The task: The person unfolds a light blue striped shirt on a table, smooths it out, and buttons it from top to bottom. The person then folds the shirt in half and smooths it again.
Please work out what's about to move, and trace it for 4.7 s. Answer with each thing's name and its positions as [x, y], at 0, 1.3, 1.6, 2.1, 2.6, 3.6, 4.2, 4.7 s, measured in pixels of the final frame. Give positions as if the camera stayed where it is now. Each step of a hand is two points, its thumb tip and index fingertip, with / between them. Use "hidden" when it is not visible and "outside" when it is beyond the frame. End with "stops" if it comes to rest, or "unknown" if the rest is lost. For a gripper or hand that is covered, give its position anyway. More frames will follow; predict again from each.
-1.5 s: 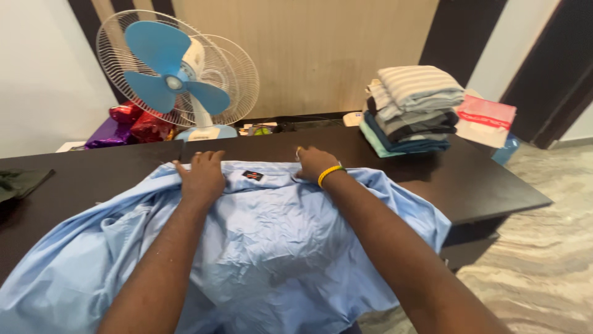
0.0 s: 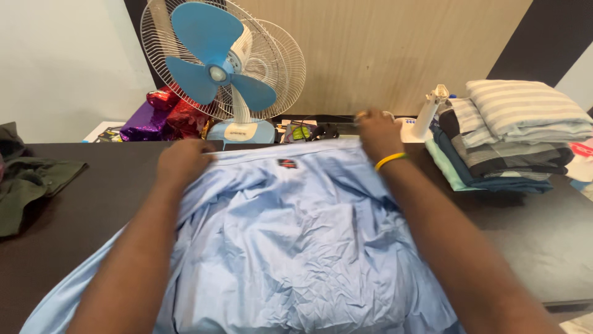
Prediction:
light blue striped shirt: [287, 250] [274, 266] [310, 259] [311, 260] [321, 269] [309, 263] [302, 251] [300, 254]
left hand: [215, 156]/[212, 148] [188, 190]/[176, 172] [153, 223]/[148, 211] [130, 258]/[129, 237] [191, 247]/[180, 201] [242, 209]/[246, 200] [144, 226]/[149, 215] [120, 216]/[124, 197]
right hand: [361, 135]/[360, 124] [250, 177]/[256, 160] [172, 197]/[202, 172] [201, 186]/[199, 184] [216, 160]/[214, 144] [287, 167]/[287, 159] [276, 167]/[273, 156] [264, 164]/[257, 170]

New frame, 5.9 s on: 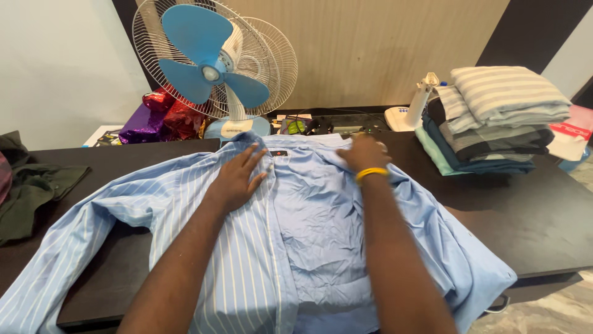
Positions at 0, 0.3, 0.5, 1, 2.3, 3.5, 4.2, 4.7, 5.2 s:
light blue striped shirt: [283, 237] [283, 240] [287, 244] [275, 234] [316, 237] [284, 239] [280, 246] [269, 233] [254, 224]
left hand: [265, 176]/[263, 151] [278, 172]/[275, 165] [327, 154]/[322, 154] [356, 154]/[349, 154] [336, 104]/[329, 100] [277, 155]/[260, 124] [277, 171]/[281, 159] [265, 158]/[267, 148] [345, 150]/[339, 120]
right hand: [338, 155]/[358, 143] [386, 156]/[392, 150] [375, 158]/[377, 156] [396, 182]/[416, 163] [410, 195]/[420, 164] [321, 275]/[314, 265] [310, 297]/[308, 286] [338, 217]/[349, 192] [376, 171]/[383, 170]

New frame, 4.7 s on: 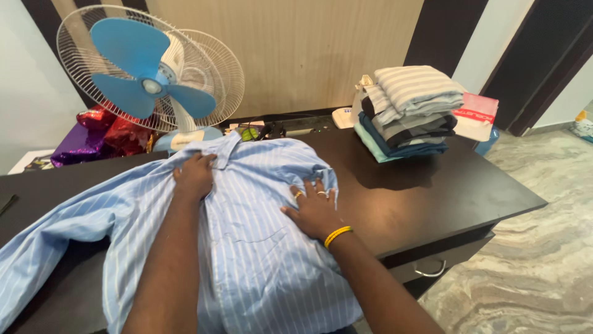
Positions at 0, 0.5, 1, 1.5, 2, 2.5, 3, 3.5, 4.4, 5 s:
light blue striped shirt: [222, 237] [206, 229] [205, 228] [205, 223] [208, 224] [211, 223] [216, 243] [221, 246] [223, 244] [235, 235]
left hand: [212, 166]/[214, 157] [284, 150]/[275, 123] [294, 171]/[287, 160] [286, 170]/[283, 156] [295, 189]/[283, 161] [299, 183]/[285, 160] [199, 156]/[198, 155] outside [101, 209]/[106, 198] [209, 190]/[200, 176]
right hand: [284, 210]/[293, 187] [317, 166]/[323, 164] [332, 184]/[335, 169] [351, 161]/[344, 150] [454, 140]/[451, 129] [471, 178]/[462, 173] [269, 191]/[260, 180] [154, 223]/[164, 195] [208, 162]/[209, 158] [246, 169]/[254, 152]

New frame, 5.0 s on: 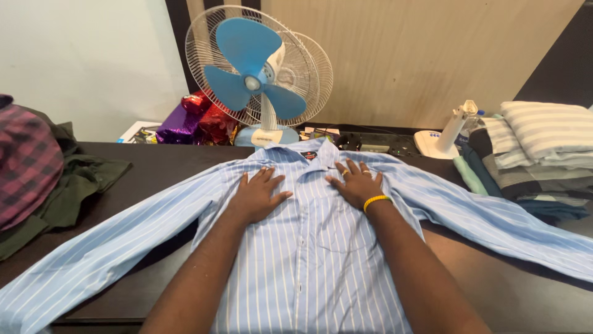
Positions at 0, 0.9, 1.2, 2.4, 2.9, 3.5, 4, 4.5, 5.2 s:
light blue striped shirt: [304, 246] [287, 258] [284, 259] [303, 269] [299, 257] [295, 247] [298, 247] stops
left hand: [289, 195]/[281, 177] [238, 225]/[231, 200] [228, 237]/[226, 211] [287, 321]/[298, 297] [284, 179]/[284, 165] [286, 181]/[287, 177] [290, 193]/[292, 187] [296, 193]/[290, 189] [295, 186]/[295, 185]
right hand: [328, 180]/[338, 163] [333, 191]/[344, 173] [342, 198]/[347, 177] [354, 201]/[359, 179] [308, 174]/[323, 172] [305, 173]/[318, 151] [298, 181]/[313, 196] [308, 182]/[313, 183] [303, 176]/[306, 182]

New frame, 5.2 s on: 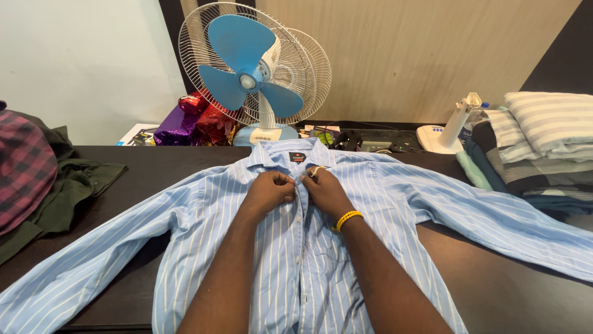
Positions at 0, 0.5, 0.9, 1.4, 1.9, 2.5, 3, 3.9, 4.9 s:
left hand: [293, 187]/[294, 186] [295, 186]/[296, 186] [292, 182]/[290, 183] [293, 190]/[295, 187] [297, 185]/[294, 182] [297, 186]/[293, 184] [294, 187]/[291, 184] [291, 181]/[291, 185] [292, 180]/[292, 170]
right hand: [301, 177]/[304, 183] [298, 178]/[304, 178] [297, 185]/[300, 183] [297, 183]/[301, 180] [299, 182]/[302, 180] [300, 181]/[299, 182] [302, 184]/[299, 182] [297, 190]/[300, 184] [299, 188]/[298, 187]

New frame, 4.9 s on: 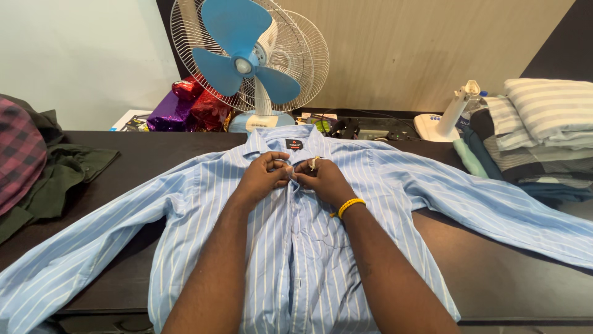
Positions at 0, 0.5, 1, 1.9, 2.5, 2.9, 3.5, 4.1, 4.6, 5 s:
light blue striped shirt: [294, 239] [293, 239] [294, 241] [295, 233] [303, 228] [305, 230] [304, 239] [299, 239] [298, 237] [296, 233]
left hand: [289, 169]/[288, 159] [286, 166]/[292, 162] [288, 165]/[286, 160] [271, 164]/[258, 145] [278, 162]/[268, 141] [280, 168]/[287, 165] [291, 191]/[292, 185] [291, 186]/[285, 183] [284, 180]/[281, 173] [292, 186]/[290, 177]
right hand: [295, 178]/[295, 176] [295, 175]/[295, 174] [295, 172]/[296, 166] [309, 165]/[334, 146] [311, 155]/[318, 142] [295, 170]/[307, 179] [297, 186]/[308, 184] [296, 191]/[306, 183] [301, 189]/[306, 182] [307, 176]/[314, 166]

